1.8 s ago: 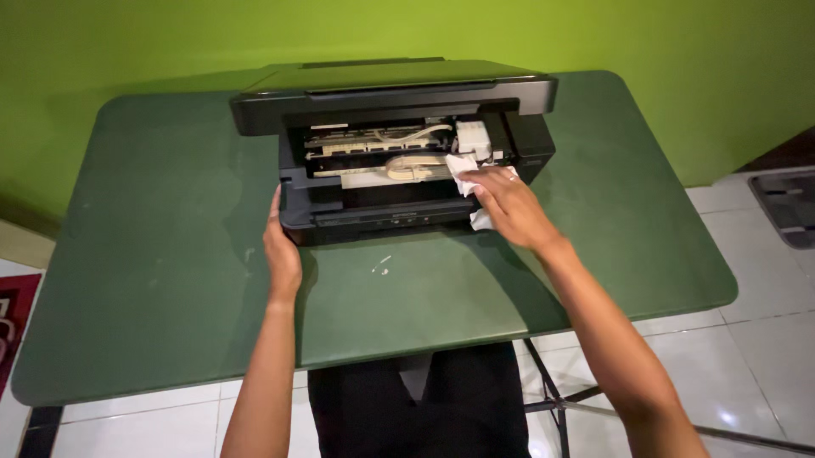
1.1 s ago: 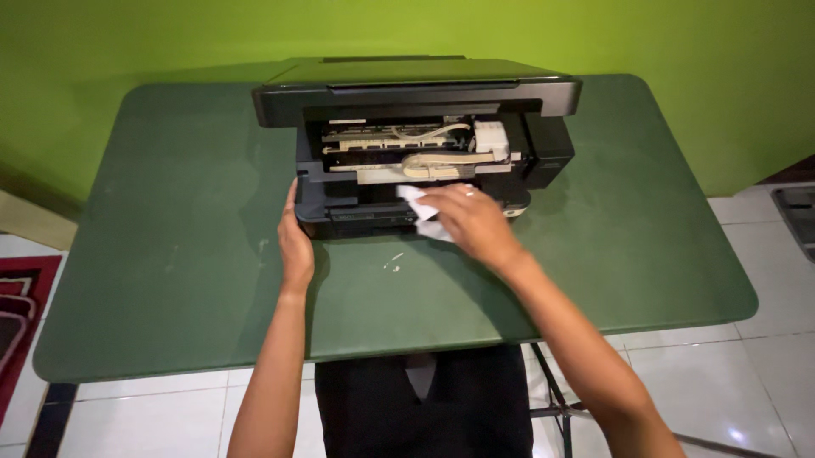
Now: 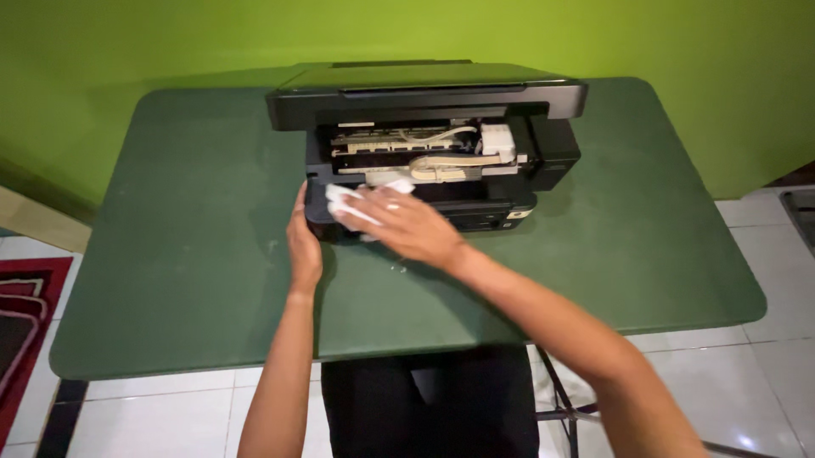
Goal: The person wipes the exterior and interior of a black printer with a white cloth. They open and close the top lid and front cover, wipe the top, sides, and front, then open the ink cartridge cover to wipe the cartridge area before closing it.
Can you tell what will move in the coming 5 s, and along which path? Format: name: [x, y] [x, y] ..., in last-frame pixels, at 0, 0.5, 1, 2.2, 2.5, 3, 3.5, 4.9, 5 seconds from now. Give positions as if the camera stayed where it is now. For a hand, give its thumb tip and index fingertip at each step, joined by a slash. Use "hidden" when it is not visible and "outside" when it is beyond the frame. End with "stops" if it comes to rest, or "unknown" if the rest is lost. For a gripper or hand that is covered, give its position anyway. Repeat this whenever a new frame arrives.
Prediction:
white cloth: [360, 204] [520, 211] [523, 223] [383, 109] [506, 106] [368, 112] [470, 125] [436, 144] [443, 139]
left hand: [295, 205]/[310, 183] [295, 203]/[309, 179] [297, 204]/[311, 181] [275, 108]/[278, 71] stops
right hand: [370, 233]/[339, 210] [530, 207]/[521, 183] [539, 213]/[539, 194] [398, 117]/[340, 125] [497, 135]/[464, 107] [353, 131]/[310, 120] [458, 134]/[418, 113] [459, 128]/[456, 124] [464, 130]/[472, 130]

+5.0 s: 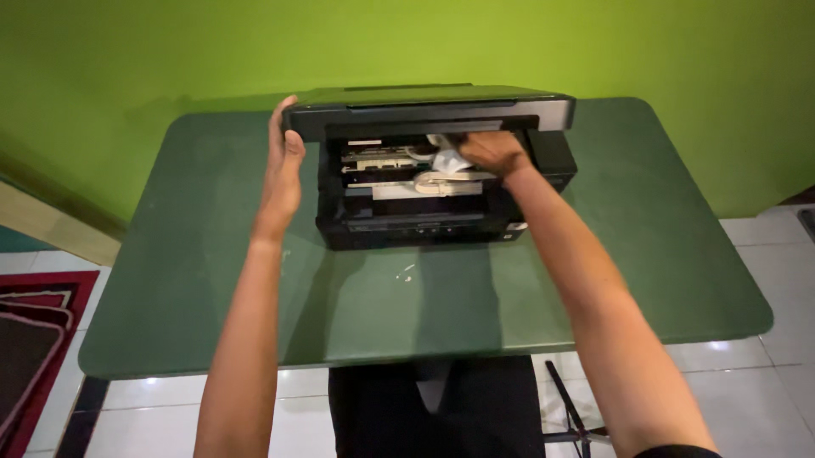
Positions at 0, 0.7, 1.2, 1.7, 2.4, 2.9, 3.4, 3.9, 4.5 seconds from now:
white cloth: [447, 156] [500, 154] [511, 195] [547, 272] [526, 274] [532, 271] stops
left hand: [288, 131]/[290, 99] [290, 133]/[293, 99] [291, 136]/[292, 102] [288, 129]/[288, 103] [296, 124]/[290, 99] [297, 125]/[291, 102] [313, 119]/[297, 103] [341, 183]/[303, 131] [349, 221]/[305, 157]
right hand: [467, 147]/[475, 148] [532, 151]/[533, 152] [536, 211]/[527, 200] [575, 258]/[562, 226] [544, 263]/[538, 263] [586, 217]/[578, 204] [518, 109]/[565, 66] [513, 166]/[542, 122] [500, 210]/[525, 161]

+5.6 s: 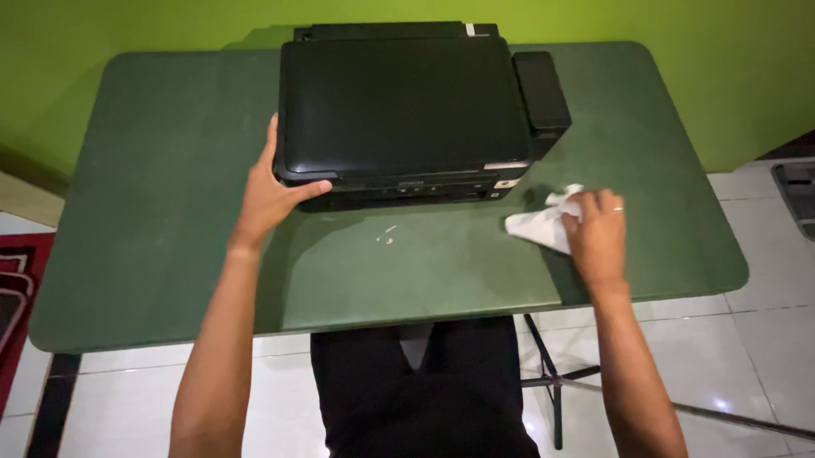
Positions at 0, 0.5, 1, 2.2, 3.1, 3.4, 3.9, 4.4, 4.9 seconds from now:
black printer: [407, 117] [411, 118] [416, 112] [389, 143] [413, 135] [416, 128] stops
white cloth: [550, 223] [583, 213] [583, 213] [583, 213] [583, 213] [583, 213] [583, 213] [583, 213] [565, 177]
left hand: [329, 187]/[275, 115] [253, 68]/[264, 59] [317, 35]/[322, 38] [272, 137]/[268, 133] [348, 212]/[300, 191] [387, 225]/[302, 192] [390, 224]/[299, 194] [329, 221]/[304, 183] [281, 206]/[304, 192]
right hand: [566, 218]/[572, 201] [516, 200]/[573, 166] [469, 164]/[542, 167] [497, 119]/[539, 101] [489, 66]/[502, 47] [480, 52]/[488, 33] [474, 50]/[482, 30] [530, 168]/[539, 157] [574, 184]/[572, 170]

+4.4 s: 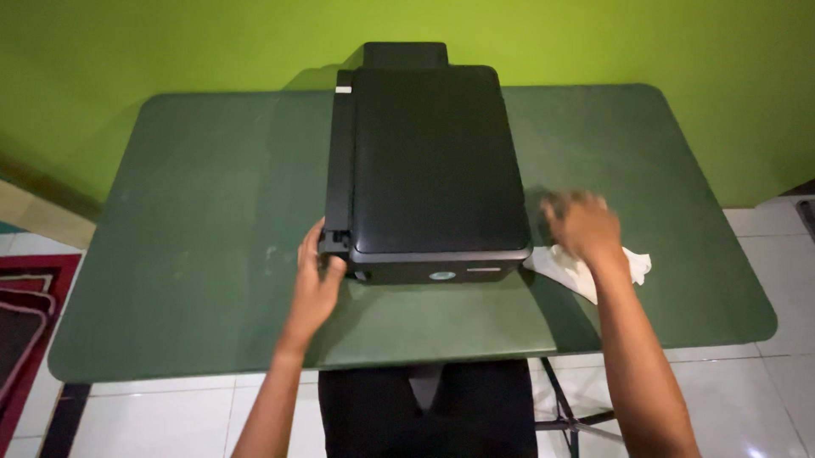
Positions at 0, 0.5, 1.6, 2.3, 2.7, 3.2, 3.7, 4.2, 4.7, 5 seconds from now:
white cloth: [586, 270] [580, 222] [358, 125] [358, 97] [457, 74] [347, 110] [441, 106] [477, 234] [452, 101] [439, 95]
left hand: [344, 257]/[321, 218] [298, 238]/[320, 224] [317, 246]/[303, 225] [322, 246]/[313, 227] [323, 249]/[328, 240] stops
right hand: [543, 205]/[551, 194] [588, 228]/[587, 214] [362, 133]/[356, 119] [367, 102]/[365, 79] [462, 78]/[477, 62] [355, 113]/[344, 88] [452, 111]/[451, 85] [486, 242]/[472, 208] [459, 105]/[461, 80] [448, 100]/[453, 73]

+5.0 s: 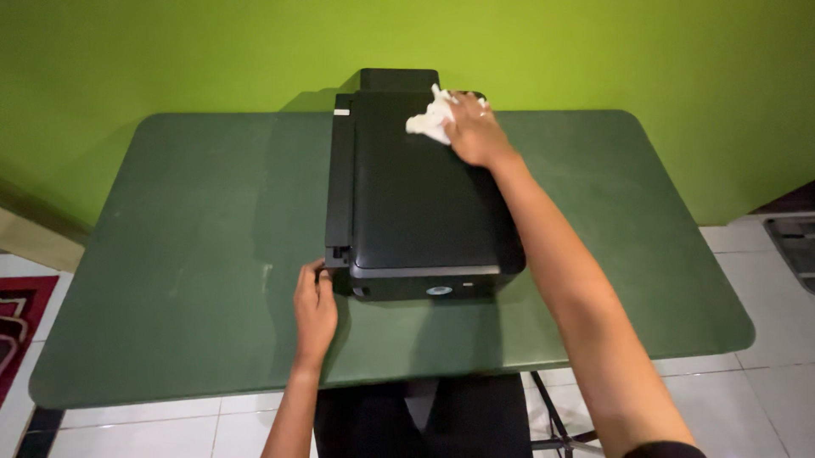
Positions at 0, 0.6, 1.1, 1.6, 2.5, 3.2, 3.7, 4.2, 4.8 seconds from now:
white cloth: [436, 117] [430, 206] [400, 109] [426, 245] [375, 182] [350, 108] [342, 185] [423, 270] [365, 296]
right hand: [444, 122]/[448, 96] [442, 214]/[427, 181] [411, 114]/[411, 89] [442, 257]/[406, 228] [390, 207]/[364, 189] [353, 121]/[337, 101] [350, 210]/[330, 182] [441, 304]/[419, 281] [389, 321]/[369, 297]

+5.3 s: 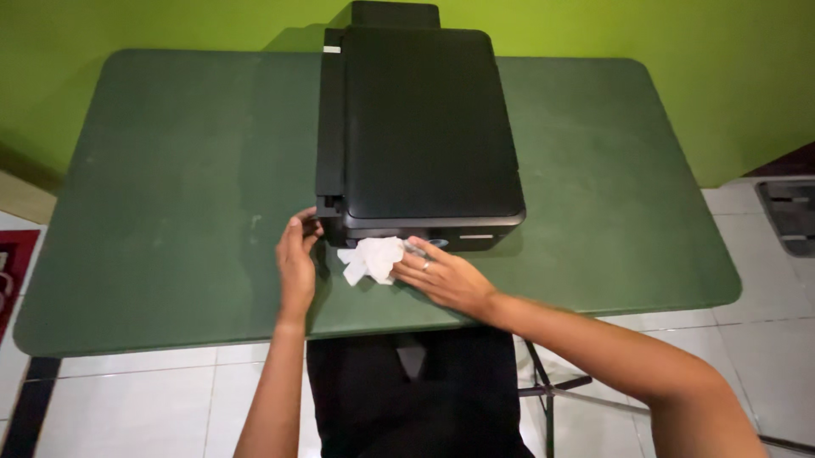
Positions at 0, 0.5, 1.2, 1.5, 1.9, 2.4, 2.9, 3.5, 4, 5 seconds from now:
white cloth: [374, 258] [484, 251] [321, 233] [385, 253] [509, 213] [508, 236] [527, 201] [372, 152] [438, 35] [445, 150]
left hand: [292, 220]/[316, 212] [300, 221]/[321, 213] [293, 220]/[316, 215] [299, 221]/[321, 215] [297, 219]/[314, 212] [301, 218]/[319, 214] [298, 221]/[316, 215] [302, 223]/[317, 217] [315, 226]/[318, 217] [313, 228]/[313, 219]
right hand: [424, 291]/[385, 271] [502, 273]/[486, 254] [351, 266]/[326, 247] [426, 263]/[400, 253] [467, 257]/[491, 219] [526, 230]/[498, 220] [534, 205]/[513, 179] [369, 202]/[370, 173] [415, 59]/[426, 22] [441, 199]/[432, 159]

